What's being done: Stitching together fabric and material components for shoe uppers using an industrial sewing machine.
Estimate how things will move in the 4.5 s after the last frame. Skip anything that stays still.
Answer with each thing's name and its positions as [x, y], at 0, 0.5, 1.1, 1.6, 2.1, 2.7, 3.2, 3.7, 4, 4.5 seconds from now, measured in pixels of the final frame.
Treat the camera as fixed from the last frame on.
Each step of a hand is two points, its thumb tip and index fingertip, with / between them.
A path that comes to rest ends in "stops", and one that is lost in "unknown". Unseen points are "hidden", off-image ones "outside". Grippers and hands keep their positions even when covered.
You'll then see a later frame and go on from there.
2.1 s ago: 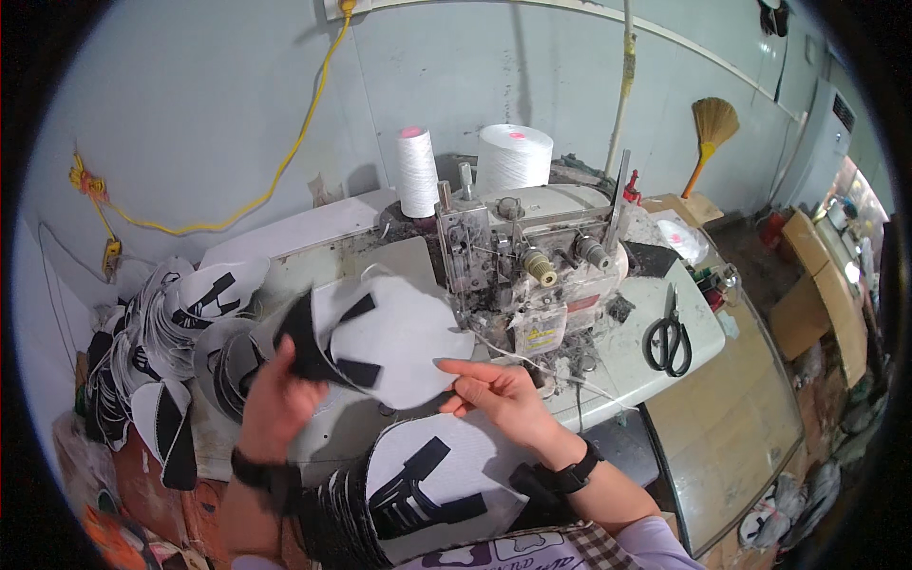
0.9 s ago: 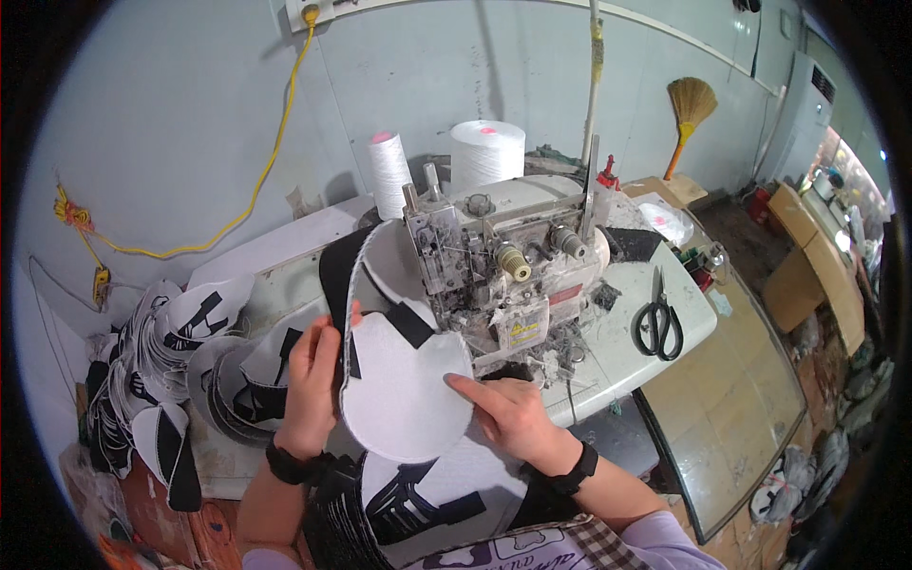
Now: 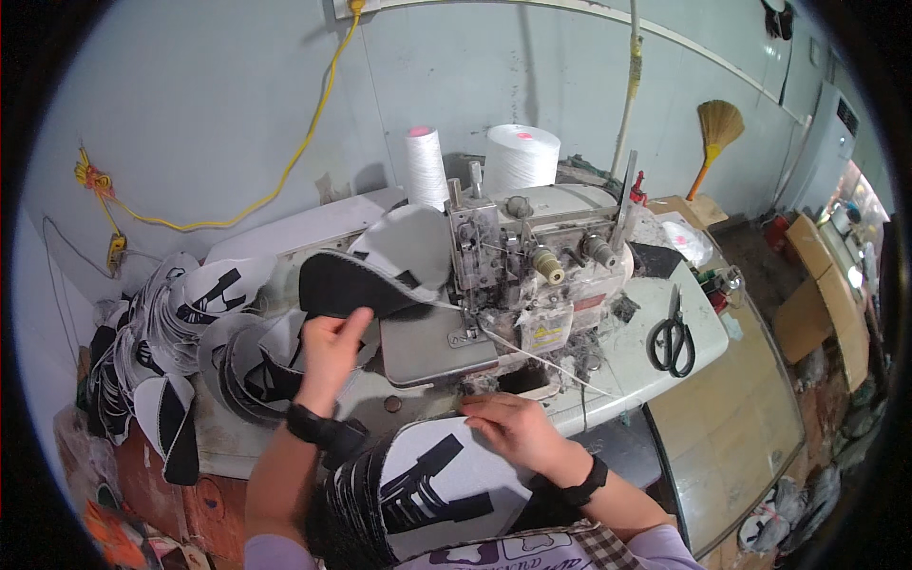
grey and black shoe upper: [378, 271] [320, 323] [320, 323] [320, 323] [320, 323] [320, 323] [320, 323] [320, 323] hidden hidden
grey and black shoe upper: [447, 482] [455, 478] [434, 389] [390, 343] [430, 306] [424, 367] [388, 333] [381, 272] [317, 323] [317, 323]
grey and black shoe upper: hidden hidden [461, 465] [461, 465] [461, 465] [461, 465] [461, 465] [461, 465] [494, 453] [398, 329]
left hand: [365, 317]/[365, 338] [348, 401]/[337, 408] [403, 366]/[429, 358] [307, 344]/[333, 333] [403, 414]/[408, 418] [348, 320]/[383, 330] [360, 368]/[371, 378] [375, 313]/[376, 320] [322, 378]/[309, 396] [301, 270]/[336, 281]
right hand: [470, 426]/[467, 408] [497, 438]/[493, 418] [497, 377]/[487, 354] [465, 384]/[446, 364] [504, 412]/[483, 388] [490, 406]/[475, 374] [484, 380]/[471, 355] [490, 419]/[497, 392] [546, 366]/[546, 362] [478, 379]/[462, 361]

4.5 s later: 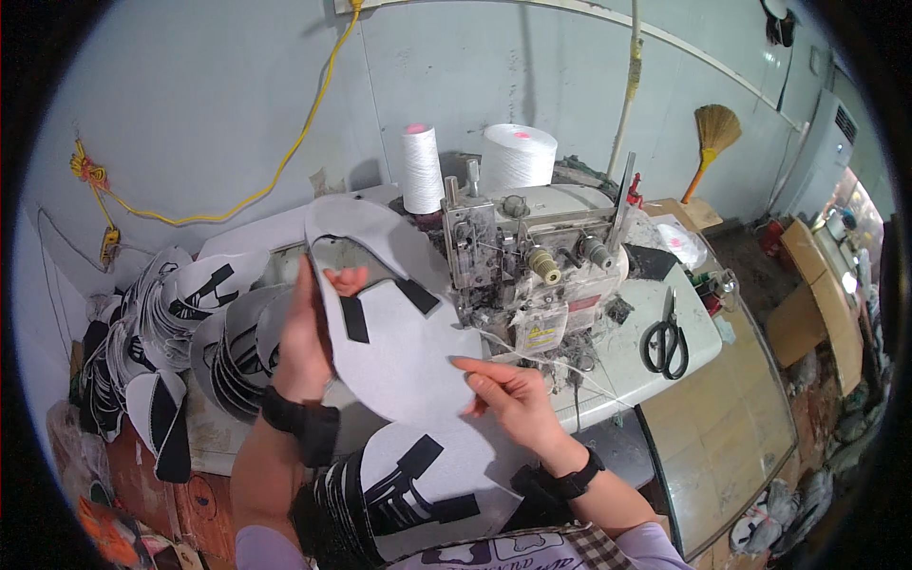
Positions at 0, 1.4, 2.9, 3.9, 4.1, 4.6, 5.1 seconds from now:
grey and black shoe upper: [392, 328] [416, 355] [293, 333] stops
grey and black shoe upper: [435, 484] [435, 484] [424, 350] [421, 287] [397, 310] [420, 342] [391, 353]
left hand: [295, 266]/[330, 278] [335, 310]/[371, 318] [334, 308]/[387, 326] [377, 392]/[397, 398] [355, 384]/[388, 371] [336, 300]/[370, 312] [406, 426]/[414, 424]
right hand: [472, 378]/[456, 360] [487, 409]/[462, 377] [489, 373]/[479, 346] [486, 416]/[472, 388] [468, 436]/[449, 401] [486, 408]/[470, 371] [484, 382]/[481, 356]

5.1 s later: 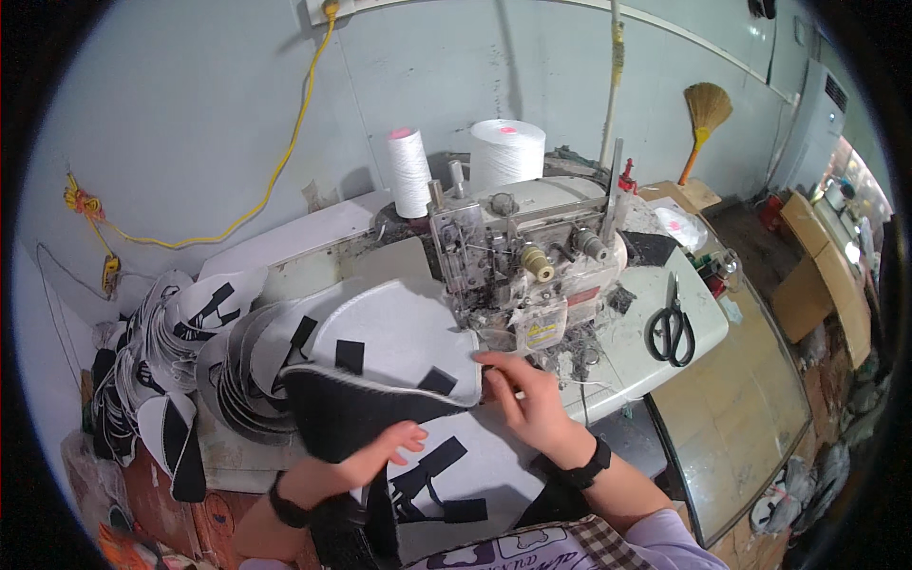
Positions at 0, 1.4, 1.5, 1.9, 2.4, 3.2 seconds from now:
grey and black shoe upper: [385, 363] [294, 348] stops
grey and black shoe upper: [449, 482] [395, 380] [390, 381] [406, 289] [423, 363] [387, 345]
left hand: [410, 433]/[419, 430] [358, 442]/[363, 430] [379, 464]/[379, 443] [392, 414]/[403, 405] [333, 336]/[381, 339] [419, 410]/[422, 399]
right hand: [486, 383]/[481, 358] [470, 390]/[446, 367] [476, 392]/[449, 369] [493, 422]/[469, 396] [491, 413]/[468, 381] [469, 418]/[466, 400]

